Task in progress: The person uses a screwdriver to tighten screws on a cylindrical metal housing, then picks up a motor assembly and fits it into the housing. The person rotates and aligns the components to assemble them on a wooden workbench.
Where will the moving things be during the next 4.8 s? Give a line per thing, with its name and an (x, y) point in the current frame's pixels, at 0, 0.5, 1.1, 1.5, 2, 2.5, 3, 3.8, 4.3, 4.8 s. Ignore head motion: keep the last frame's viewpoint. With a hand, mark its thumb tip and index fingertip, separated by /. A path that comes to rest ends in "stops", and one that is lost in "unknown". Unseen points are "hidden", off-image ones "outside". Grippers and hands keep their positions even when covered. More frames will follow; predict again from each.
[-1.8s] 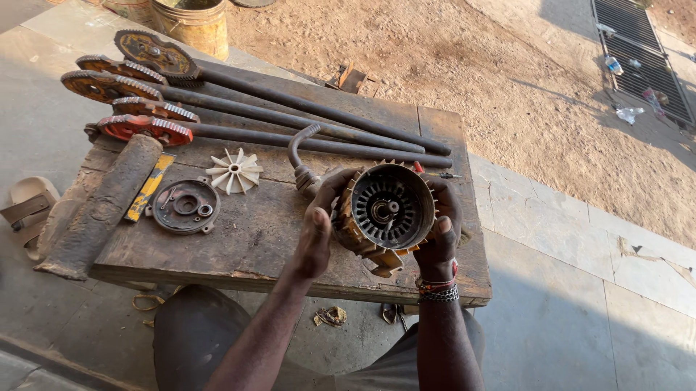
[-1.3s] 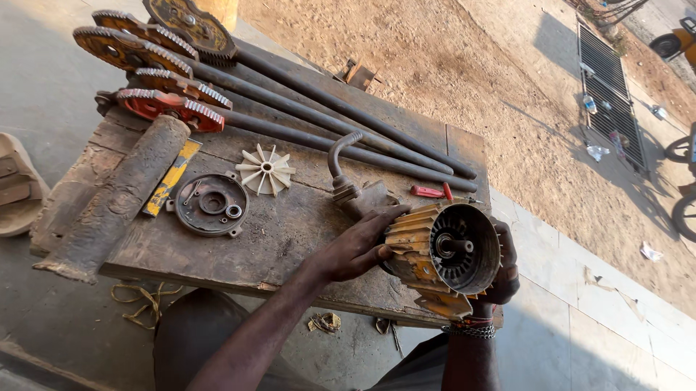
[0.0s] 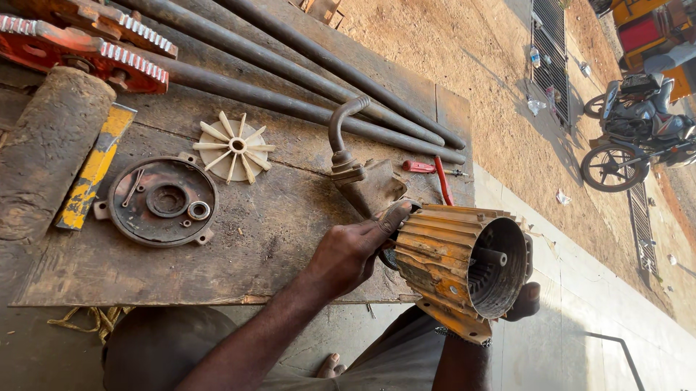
yellow finned cylindrical motor housing: (462, 266) (447, 267) (448, 264) (449, 264) (459, 272) (404, 243) (388, 216) (408, 224) (417, 227) (397, 214)
pump and rotor assembly with bent pipe: (370, 187) (374, 186) (390, 184) (387, 185) (435, 205) (434, 214) (419, 189) (428, 196) (447, 212) (415, 195)
left hand: (389, 239)/(407, 205) (387, 257)/(393, 203) (401, 286)/(411, 193) (401, 271)/(405, 194) (471, 316)/(420, 248) (369, 294)/(377, 186) (370, 255)/(373, 153) (428, 272)/(404, 148) (424, 263)/(398, 147) (419, 265)/(396, 147)
right hand: (549, 285)/(500, 230) (532, 300)/(488, 240) (527, 300)/(469, 230) (535, 309)/(473, 226) (509, 333)/(469, 222) (460, 268)/(440, 232) (415, 238)/(413, 224) (428, 238)/(431, 222) (444, 243)/(453, 228) (404, 248)/(408, 235)

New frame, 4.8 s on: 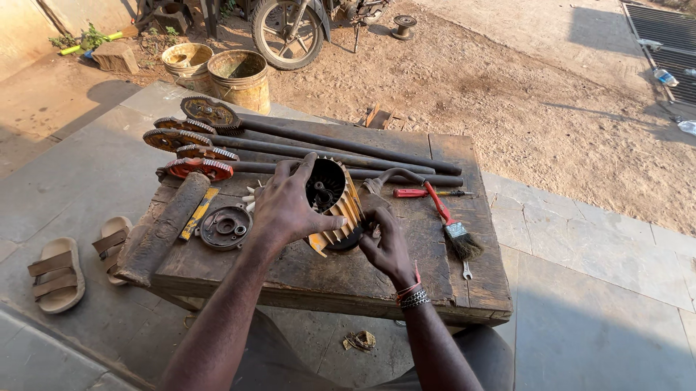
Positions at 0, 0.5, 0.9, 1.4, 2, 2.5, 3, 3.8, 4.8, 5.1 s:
yellow finned cylindrical motor housing: (332, 202) (326, 204) (330, 204) (333, 201) (339, 200) (343, 217) (354, 220) (351, 226) (358, 222) (351, 215)
pump and rotor assembly with bent pipe: (374, 199) (375, 200) (377, 189) (371, 188) (363, 176) (349, 170) (327, 174) (309, 184) (317, 168) (317, 153)
left hand: (341, 229)/(307, 155) (337, 232)/(302, 156) (337, 231)/(302, 157) (342, 231)/(311, 158) (365, 237)/(309, 162) (353, 235)/(318, 175) (334, 204)/(339, 183) (317, 211)/(337, 188) (327, 195)/(353, 175) (322, 189)/(338, 164)
right hand: (363, 236)/(366, 227) (369, 220)/(360, 224) (366, 215)/(363, 208) (379, 216)/(371, 196) (391, 193)/(369, 185) (375, 229)/(382, 184) (363, 232)/(388, 178) (379, 251)/(403, 200) (372, 246)/(405, 214) (341, 265)/(396, 195)

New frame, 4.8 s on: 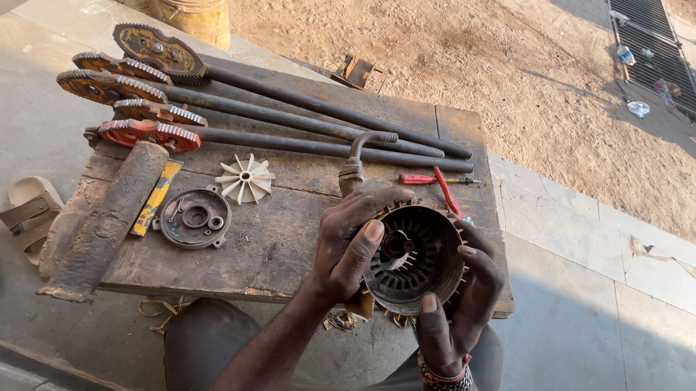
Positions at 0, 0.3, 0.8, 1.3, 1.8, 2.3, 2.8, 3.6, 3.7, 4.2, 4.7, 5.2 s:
yellow finned cylindrical motor housing: (412, 258) (402, 248) (381, 236) (427, 251) (437, 252) (456, 242) (455, 241) (427, 246) (428, 249) (428, 254) (421, 248) (420, 249)
pump and rotor assembly with bent pipe: (353, 178) (357, 158) (359, 164) (333, 206) (353, 208) (355, 208) (355, 206) (347, 209) (337, 211) (352, 216) (356, 208) (354, 208)
left hand: (377, 226)/(403, 193) (361, 209)/(379, 171) (340, 206)/(347, 156) (360, 236)/(385, 204) (373, 245)/(389, 228) (375, 247)/(386, 242) (371, 247)/(391, 239) (352, 243)/(360, 202) (361, 258)/(374, 201) (381, 276)/(398, 205) (372, 262)/(397, 198) (377, 258)/(399, 200)
right hand: (430, 293)/(468, 247) (386, 312)/(472, 233) (372, 298)/(443, 199) (474, 293)/(471, 207) (495, 291)/(526, 181) (522, 282)/(564, 181) (524, 280)/(576, 181) (462, 298)/(512, 186) (466, 302)/(511, 190) (451, 310)/(473, 195) (447, 301)/(460, 202) (450, 304)/(466, 204)

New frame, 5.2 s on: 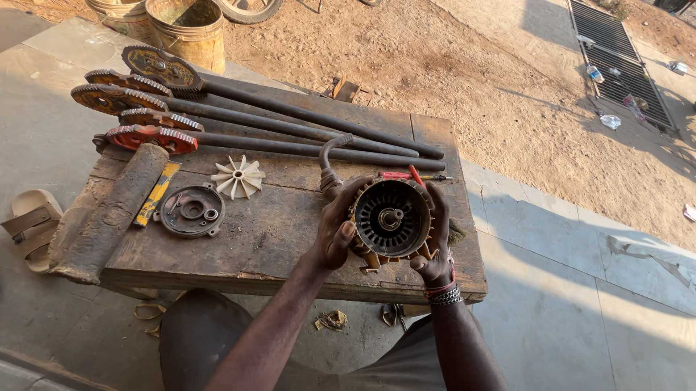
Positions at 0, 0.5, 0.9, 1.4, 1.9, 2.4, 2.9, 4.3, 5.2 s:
yellow finned cylindrical motor housing: (389, 219) (388, 220) (392, 219) (392, 239) (396, 230) (399, 232) (395, 232) (405, 231) (392, 257)
pump and rotor assembly with bent pipe: (332, 186) (337, 187) (338, 186) (317, 207) (322, 203) (315, 218) (311, 221) (311, 206) (320, 220)
left hand: (350, 221)/(370, 178) (344, 217)/(369, 180) (356, 218)/(372, 179) (369, 257)/(359, 202) (376, 246)/(369, 193) (388, 258)/(367, 197) (357, 257)/(365, 193) (357, 235)/(376, 189) (285, 172)/(258, 164)
right hand: (416, 264)/(431, 185) (402, 264)/(417, 183) (408, 270)/(419, 182) (425, 279)/(421, 196) (385, 271)/(445, 221) (397, 277)/(444, 213) (395, 278)/(449, 209) (399, 273)/(459, 221) (389, 301)/(441, 245)

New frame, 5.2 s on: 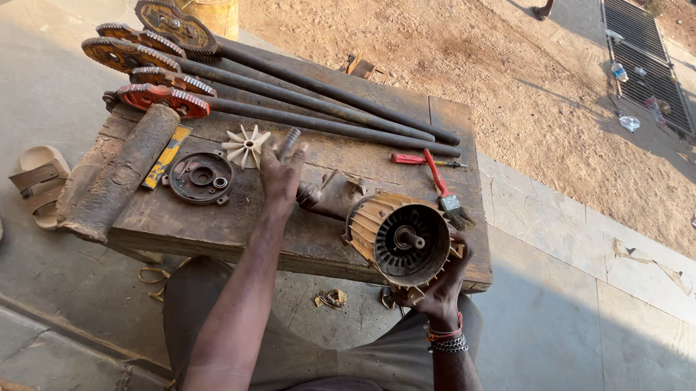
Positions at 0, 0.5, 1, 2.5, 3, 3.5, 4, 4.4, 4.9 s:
yellow finned cylindrical motor housing: (400, 239) (415, 260) (385, 227) (392, 238) stops
pump and rotor assembly with bent pipe: (328, 197) (341, 201) (328, 180) (348, 201) (333, 182) (325, 178) (323, 183) (303, 169) (308, 160)
left hand: (297, 144)/(270, 135) (295, 134)/(291, 121) (316, 84)/(308, 70) (350, 144)/(338, 110) (341, 205)/(303, 114) (347, 203)/(336, 186) (345, 195)/(334, 178) (321, 184)/(313, 170) (323, 178)/(316, 161)
right hand: (393, 281)/(451, 231) (406, 299)/(472, 263) (367, 265)/(433, 224) (394, 279)/(429, 232) (393, 278)/(432, 231) (386, 275)/(438, 221) stops

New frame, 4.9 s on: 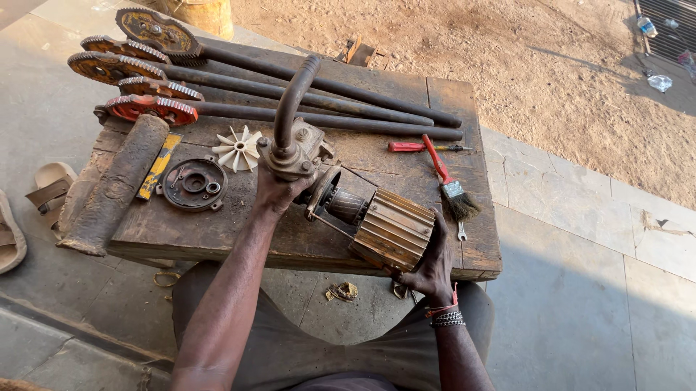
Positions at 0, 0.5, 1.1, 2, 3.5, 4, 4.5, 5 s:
pump and rotor assembly with bent pipe: (298, 157) (287, 153) (281, 150) (284, 139) (292, 151) (320, 162) (320, 157) (334, 165)
left hand: (315, 175)/(307, 157) (307, 172)/(294, 147) (302, 177)/(284, 135) (300, 170)/(290, 124) (311, 167)/(303, 150) (340, 180)/(333, 164) (341, 176)/(335, 163) (351, 177)/(346, 163)

